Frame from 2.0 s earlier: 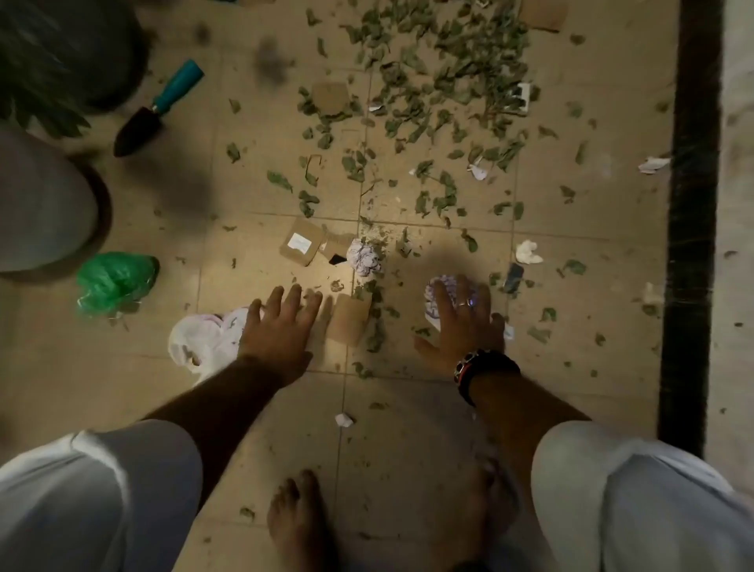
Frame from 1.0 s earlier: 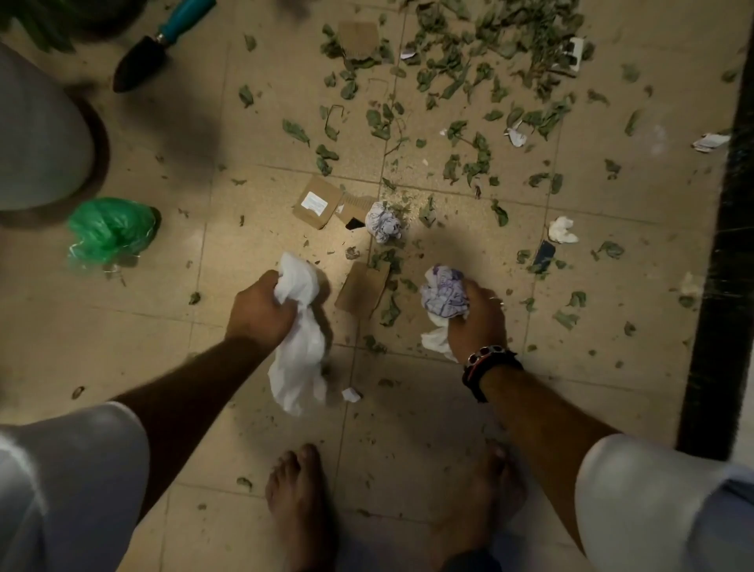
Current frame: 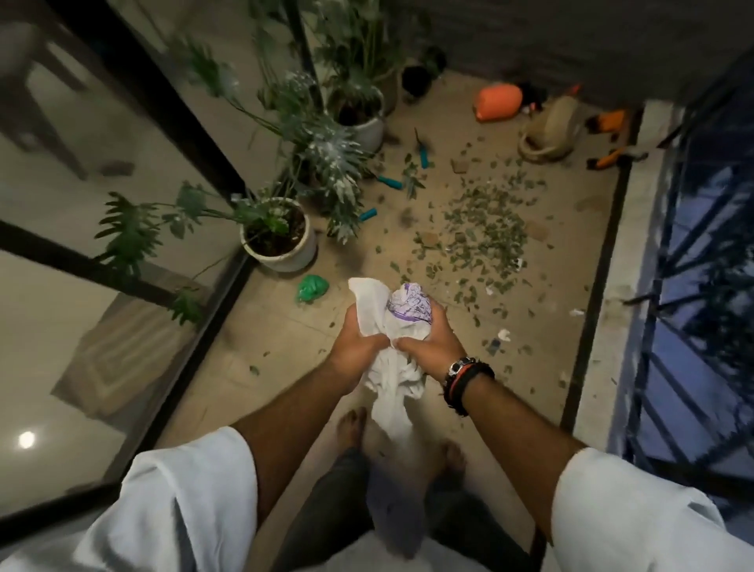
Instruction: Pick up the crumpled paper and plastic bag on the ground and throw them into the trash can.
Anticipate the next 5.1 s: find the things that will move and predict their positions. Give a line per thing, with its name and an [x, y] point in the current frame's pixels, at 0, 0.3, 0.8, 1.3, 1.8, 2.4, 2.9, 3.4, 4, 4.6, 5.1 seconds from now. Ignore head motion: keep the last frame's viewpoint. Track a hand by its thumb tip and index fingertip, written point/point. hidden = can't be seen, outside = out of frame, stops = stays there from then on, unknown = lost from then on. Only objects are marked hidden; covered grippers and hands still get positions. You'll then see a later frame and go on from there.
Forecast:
white plastic bag: [386, 354] [347, 404] [191, 500] outside outside [138, 554] [140, 559] [140, 559] hidden hidden hidden
large crumpled paper with purple writing: [409, 305] [356, 324] [178, 419] [56, 531] [89, 539] [149, 520] [149, 520] [149, 520] hidden hidden hidden
green plastic bag: [312, 288] [312, 288] [312, 288] [312, 288] [312, 288] [312, 288] [312, 288] [312, 288] [312, 288] [312, 288] [343, 307]
left hand: [396, 347]/[402, 303] [357, 381]/[342, 338] [166, 505]/[142, 464] outside outside outside [164, 561]/[149, 571] [236, 469]/[222, 471] [301, 341]/[286, 337] [329, 288]/[317, 283] [347, 297]/[342, 301]
right hand: [393, 344]/[416, 298] [345, 387]/[355, 324] [150, 522]/[144, 454] outside outside/[57, 550] [111, 527]/[102, 521] [228, 466]/[218, 451] [307, 386]/[297, 370] [360, 307]/[360, 292] [413, 314]/[414, 305] [426, 329]/[434, 321]

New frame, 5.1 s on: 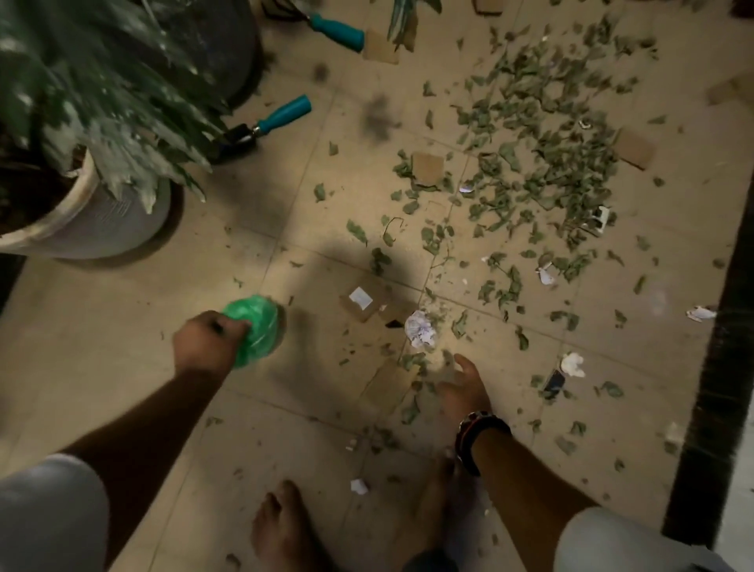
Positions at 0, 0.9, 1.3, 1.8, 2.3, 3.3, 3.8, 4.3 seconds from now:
green plastic bag: [251, 327] [336, 332] [414, 306] [433, 297] [427, 296] [384, 295] [437, 302] [393, 384]
small crumpled paper ball with writing: [421, 329] [579, 378] [568, 346] [554, 306] hidden hidden [553, 374] [426, 395]
crumpled white tissue: [573, 364] [573, 364] [555, 357] [563, 284] hidden hidden [572, 357] [435, 361]
left hand: [247, 321]/[236, 330] [348, 320]/[338, 305] [436, 292]/[424, 284] [453, 283]/[453, 268] [445, 273]/[446, 262] [387, 279]/[394, 264] [445, 289]/[447, 277] [390, 374]/[410, 366]
right hand: [435, 383]/[449, 355] [565, 385]/[595, 362] [548, 362]/[557, 347] [552, 293]/[569, 277] [540, 283]/[540, 275] [661, 329]/[663, 327] [561, 355]/[572, 340] [426, 357]/[423, 343]

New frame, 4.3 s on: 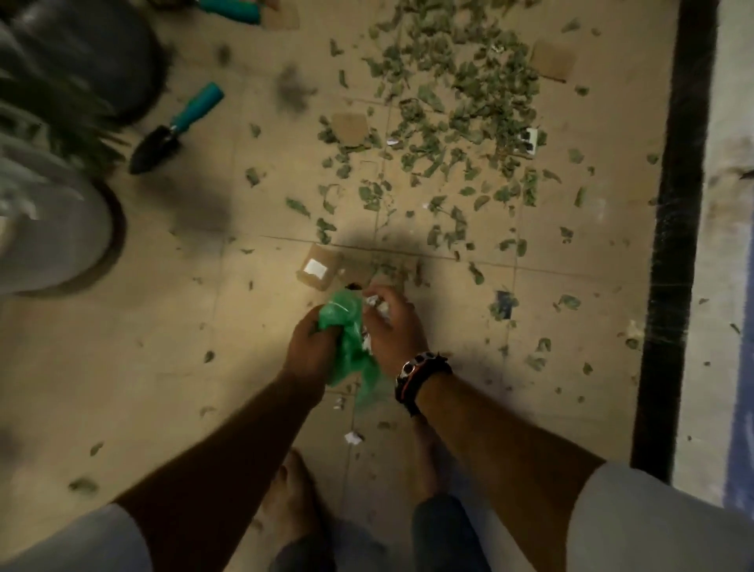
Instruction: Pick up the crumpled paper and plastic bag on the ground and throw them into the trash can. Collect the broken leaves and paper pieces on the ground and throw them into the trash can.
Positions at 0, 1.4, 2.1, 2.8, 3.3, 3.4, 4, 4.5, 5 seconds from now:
green plastic bag: [349, 337] outside outside outside stops
small crumpled paper ball with writing: [370, 337] outside outside hidden hidden hidden hidden hidden hidden
crumpled white tissue: [377, 307] outside outside hidden hidden hidden hidden hidden hidden
left hand: [338, 328]/[352, 316] outside outside outside outside outside outside outside [217, 500]/[206, 472]
right hand: [364, 304]/[360, 292] outside outside outside outside outside outside outside/[148, 532] [383, 400]/[370, 358]

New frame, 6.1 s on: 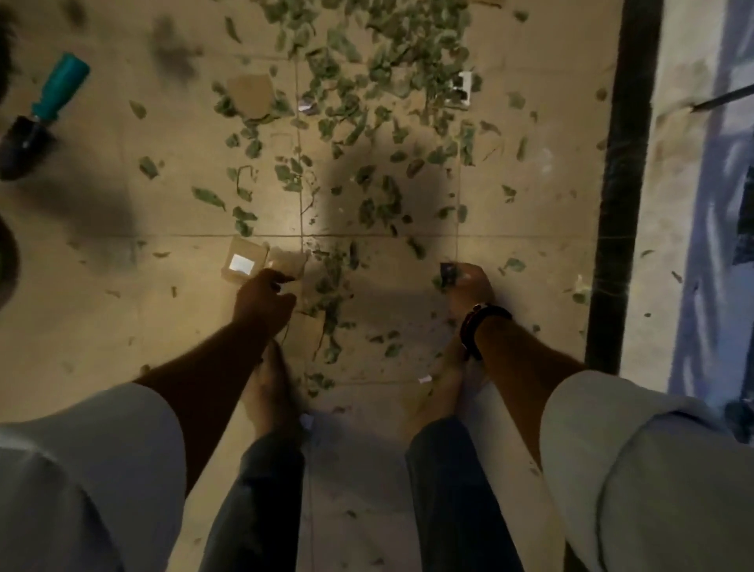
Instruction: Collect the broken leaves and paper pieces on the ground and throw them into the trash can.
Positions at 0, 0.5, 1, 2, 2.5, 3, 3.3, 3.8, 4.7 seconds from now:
cardboard piece with white label: [244, 262] [245, 256] [233, 261] [299, 316] [318, 329] [318, 324] [324, 298] [200, 284] [219, 256]
torn cardboard piece with black patch: [286, 262] [286, 262] [286, 262] [286, 299] hidden hidden hidden hidden [197, 287]
plain rectangular cardboard piece: [304, 335] [304, 335] [304, 335] [304, 335] [316, 340] [330, 345] [335, 331] [200, 313] [192, 312]
small dark blue card scrap: [448, 275] [446, 274] [374, 264] [369, 284] [369, 299] [338, 314] [335, 297] [204, 297] [226, 263]
bunch of broken green leaves: [353, 236] [353, 236] [353, 236] [353, 236] [353, 236] [353, 236] [353, 236] [353, 236] [341, 246]
left hand: [294, 296]/[285, 279] [248, 254]/[230, 249] [249, 266]/[225, 259] [297, 310]/[295, 305] [312, 343]/[312, 321] [323, 311]/[321, 306] [330, 302]/[331, 294] [206, 282]/[193, 280] [225, 211]/[190, 177]
right hand: [438, 279]/[442, 274] [435, 278]/[447, 281] [365, 270]/[371, 274] [357, 291]/[365, 291] [356, 307]/[362, 306] [325, 328]/[332, 321] [334, 315]/[344, 306] [491, 282]/[510, 267] [359, 224]/[351, 194]

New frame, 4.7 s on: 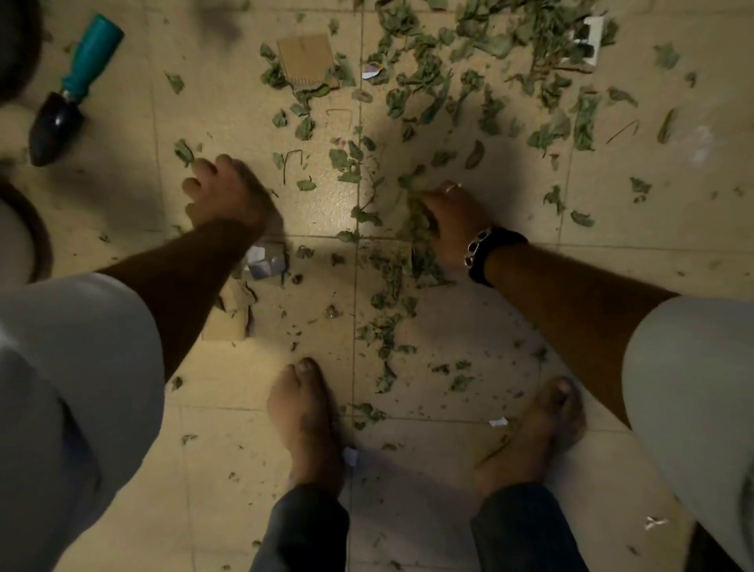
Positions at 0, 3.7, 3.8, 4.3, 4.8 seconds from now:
bunch of broken green leaves: [406, 254] [399, 267] [403, 264] [399, 256] [399, 256]
small white paper bit: [350, 455] [350, 455] [371, 293] [400, 309] [400, 309]
left hand: [268, 206]/[230, 164] [370, 337]/[357, 341] [392, 314]/[384, 304] [351, 308]/[313, 300] [296, 285]/[286, 268]
right hand: [431, 226]/[422, 187] [460, 345]/[482, 346] [420, 313]/[429, 302] [549, 317]/[571, 327] [683, 338]/[724, 344]

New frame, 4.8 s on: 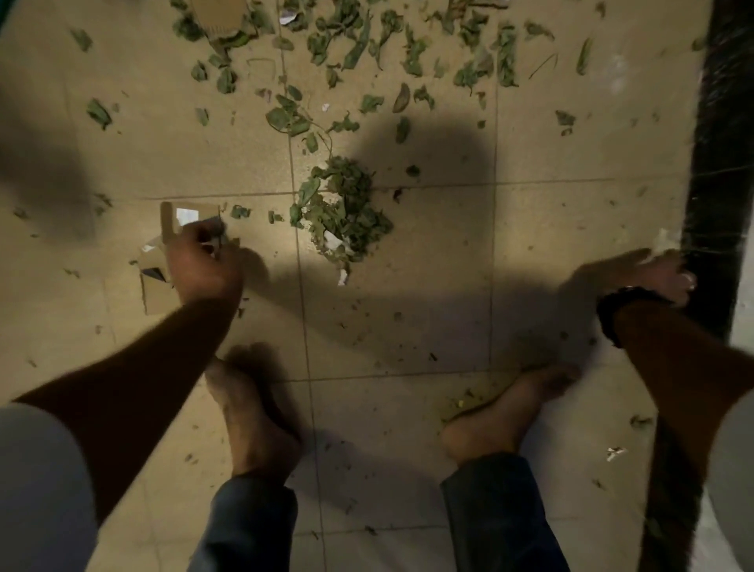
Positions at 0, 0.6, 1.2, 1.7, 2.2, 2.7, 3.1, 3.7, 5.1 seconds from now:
bunch of broken green leaves: [342, 210] [337, 208] [353, 208] [342, 206] [323, 190] [323, 190] [325, 216] [325, 221] hidden
small white paper bit: [332, 241] [332, 241] [332, 241] [332, 241] [332, 241] [332, 241] [316, 267] hidden hidden
left hand: [228, 241]/[216, 224] [270, 226]/[269, 213] [268, 184]/[272, 172] [344, 172]/[345, 113] [250, 115]/[221, 64] [270, 197]/[269, 158] [318, 260]/[294, 193] [351, 234]/[337, 193] unknown
right hand: [618, 263]/[656, 265] [396, 260]/[380, 211] [411, 185]/[415, 135] [361, 185]/[344, 147] [453, 100]/[473, 56] [415, 201]/[415, 152] [362, 263]/[380, 184] [341, 242]/[346, 209] unknown

